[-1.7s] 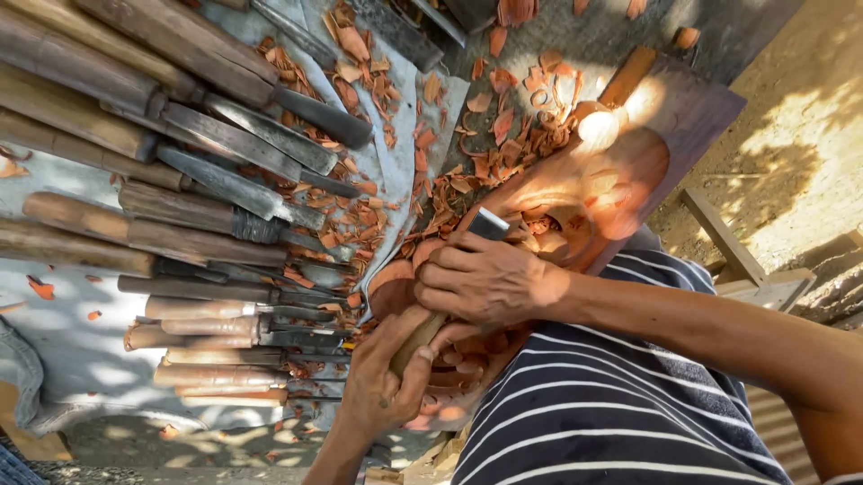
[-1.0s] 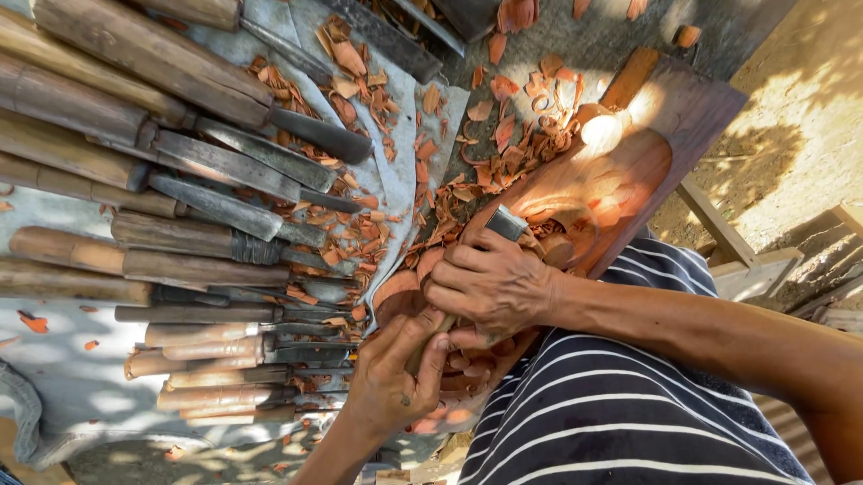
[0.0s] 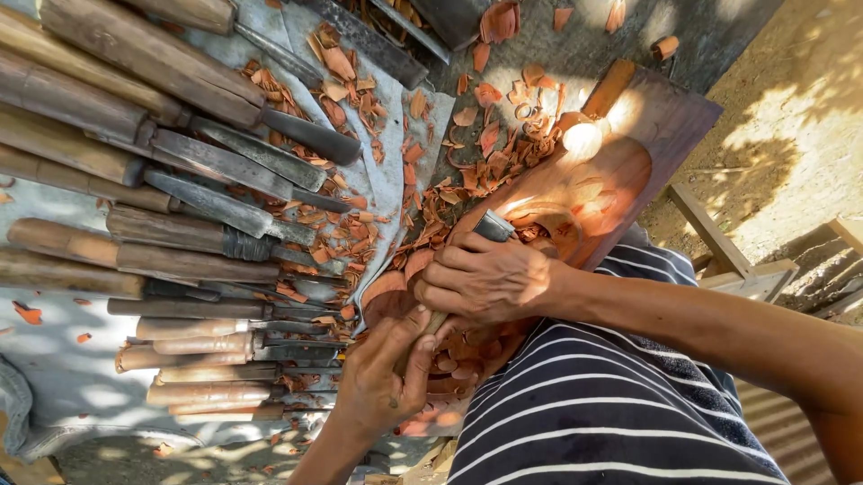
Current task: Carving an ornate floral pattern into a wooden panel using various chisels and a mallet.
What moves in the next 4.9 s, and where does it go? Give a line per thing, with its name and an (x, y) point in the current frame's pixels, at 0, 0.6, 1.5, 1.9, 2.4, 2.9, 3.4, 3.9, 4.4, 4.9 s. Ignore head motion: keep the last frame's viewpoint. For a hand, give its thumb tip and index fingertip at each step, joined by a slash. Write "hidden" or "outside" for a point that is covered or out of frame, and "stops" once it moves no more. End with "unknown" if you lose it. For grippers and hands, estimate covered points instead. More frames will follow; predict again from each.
wide chisel with pale wooden handle: (449, 296) (453, 282) (521, 314) (471, 281) (454, 241) (468, 233) (478, 238) (471, 257) (485, 249) (505, 238)
left hand: (429, 341)/(429, 311) (430, 328)/(429, 295) (462, 374)/(492, 341) (438, 358)/(450, 309) (428, 276)/(428, 239) (432, 272)/(435, 238) (442, 270)/(447, 245) (436, 297)/(441, 261) (453, 288)/(456, 255) (472, 273)/(483, 243)
right hand: (439, 338)/(424, 288) (436, 328)/(431, 277) (495, 327)/(491, 304) (442, 342)/(459, 287) (444, 254)/(440, 219) (451, 256)/(456, 204) (447, 278)/(464, 208) (464, 278)/(467, 224) (468, 279)/(484, 226) (475, 256)/(506, 216)

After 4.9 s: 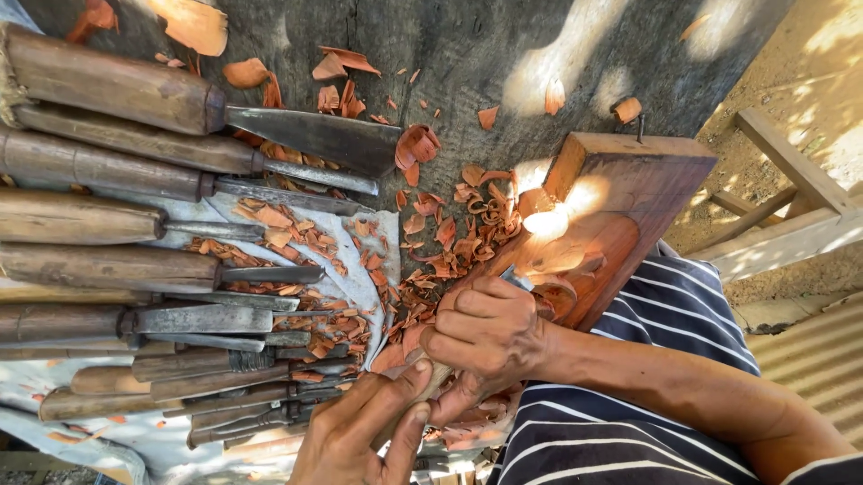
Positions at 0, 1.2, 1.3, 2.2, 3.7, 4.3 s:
wide chisel with pale wooden handle: (445, 361) (458, 353) (465, 338) (446, 319) (461, 303) (445, 338)
left hand: (418, 407)/(424, 370) (428, 409)/(432, 366) (437, 392)/(446, 345) (356, 429)/(364, 348) (428, 355)/(435, 307) (416, 388)/(416, 348)
right hand: (412, 401)/(439, 342) (434, 392)/(440, 331) (436, 399)/(462, 339) (425, 348)/(448, 293) (422, 339)/(447, 284) (439, 389)/(427, 323)

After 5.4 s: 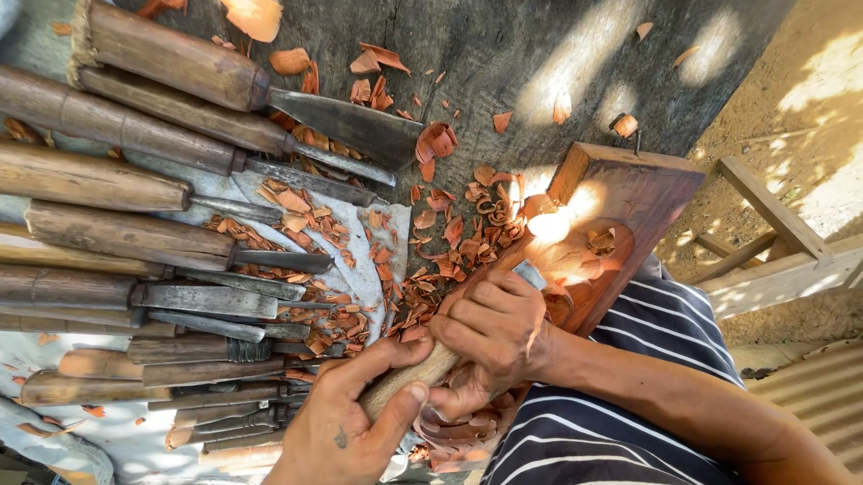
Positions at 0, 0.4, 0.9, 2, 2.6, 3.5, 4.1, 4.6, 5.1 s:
wide chisel with pale wooden handle: (452, 345) (421, 356) (421, 358) (451, 344) (436, 360) (436, 349) (471, 332) (474, 333) (455, 342)
left hand: (419, 394)/(422, 354) (383, 410)/(386, 362) (383, 409)/(386, 365) (415, 394)/(417, 351) (394, 410)/(404, 370) (400, 390)/(406, 362) (432, 386)/(444, 338) (441, 379)/(444, 339) (414, 394)/(426, 350)
right hand: (421, 390)/(439, 328) (410, 396)/(413, 330) (418, 393)/(410, 330) (425, 384)/(430, 329) (414, 393)/(424, 332) (427, 382)/(422, 322) (448, 365)/(456, 311) (454, 360)/(460, 307) (439, 362)/(445, 313)

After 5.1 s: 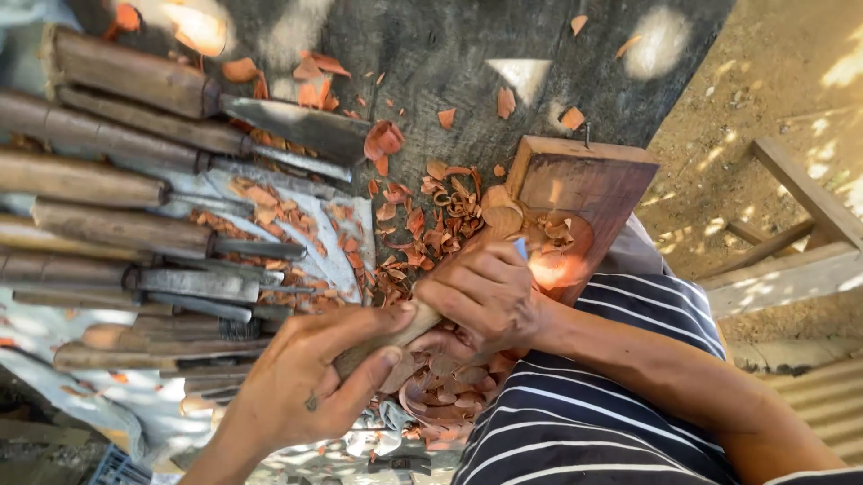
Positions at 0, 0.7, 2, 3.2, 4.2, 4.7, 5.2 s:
wide chisel with pale wooden handle: (431, 310) (447, 428) (326, 322) (318, 320) (334, 306) (332, 306) (331, 322)
left hand: (389, 357)/(402, 316) (420, 476)/(432, 422) (298, 362)/(311, 325) (276, 352)/(292, 321) (297, 336)/(321, 306) (297, 337)/(316, 310) (296, 370)/(312, 329)
right hand: (415, 330)/(423, 283) (447, 468)/(439, 413) (315, 363)/(319, 310) (301, 355)/(317, 294) (306, 337)/(327, 283) (305, 336)/(327, 285) (316, 359)/(327, 307)

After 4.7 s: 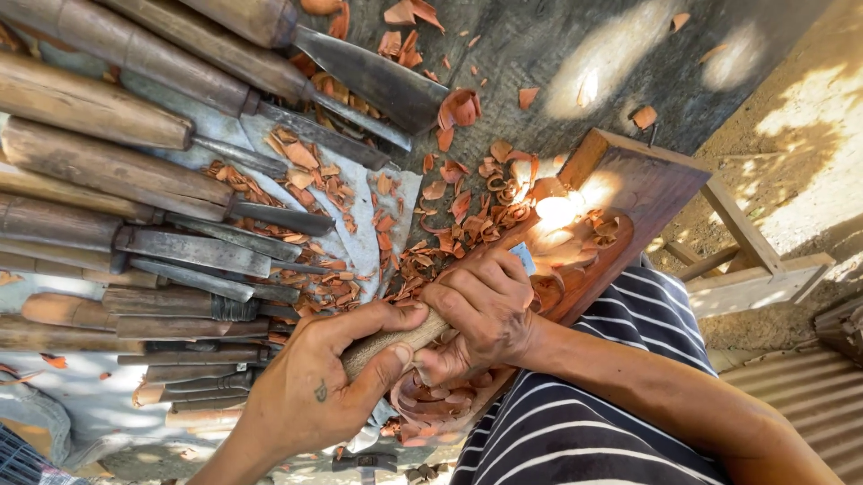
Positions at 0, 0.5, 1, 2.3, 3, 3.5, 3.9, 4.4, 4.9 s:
wide chisel with pale wooden handle: (440, 317) (438, 335) (462, 459) outside (528, 448) (513, 443) (575, 415) (540, 407) (533, 390)
left hand: (406, 352)/(419, 319) (401, 388)/(416, 341) outside/(450, 464) outside (560, 477)/(530, 450) (542, 466)/(513, 446) (610, 458)/(588, 418) (577, 434)/(554, 412) (570, 424)/(558, 394)
right hand: (409, 349)/(430, 289) (415, 374)/(432, 316) outside/(465, 453) outside/(577, 460) (510, 423)/(465, 400) (614, 433)/(598, 399) (593, 449)/(577, 399) (572, 443)/(536, 397) (584, 437)/(534, 389)

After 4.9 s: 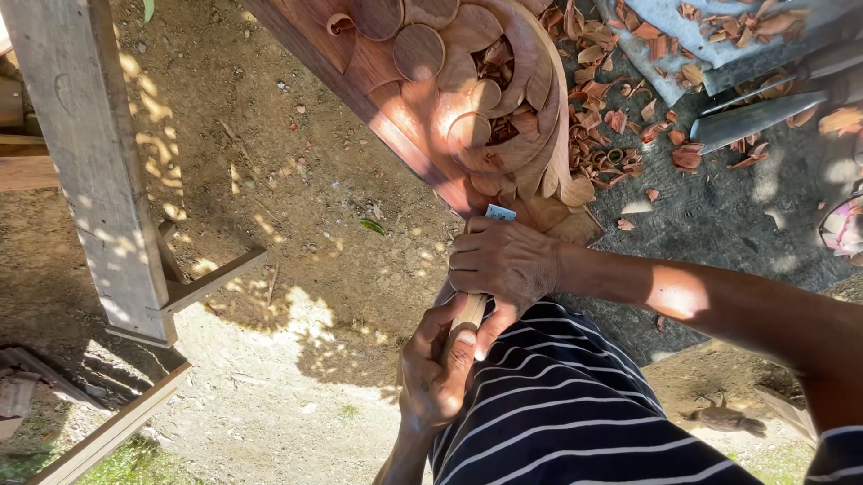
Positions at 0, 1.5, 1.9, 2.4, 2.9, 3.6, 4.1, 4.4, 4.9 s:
wide chisel with pale wooden handle: (477, 286) (483, 277) (484, 266) (482, 262) (480, 257) (487, 253) (485, 253) (487, 244) (486, 237)
left hand: (464, 335)/(465, 307) (469, 321)/(469, 299) (478, 310)/(466, 307) (467, 305)/(469, 283) (465, 294)/(469, 279) (459, 292)/(469, 263) (459, 287)/(469, 271) (455, 277)/(469, 255) (468, 290)/(462, 255)
right hand: (486, 360)/(475, 286) (480, 335)/(484, 276) (485, 297)/(478, 266) (478, 317)/(487, 259) (486, 284)/(480, 253) (477, 261)/(485, 241) (461, 298)/(486, 257) (472, 276)/(485, 247) (450, 279)/(493, 246)

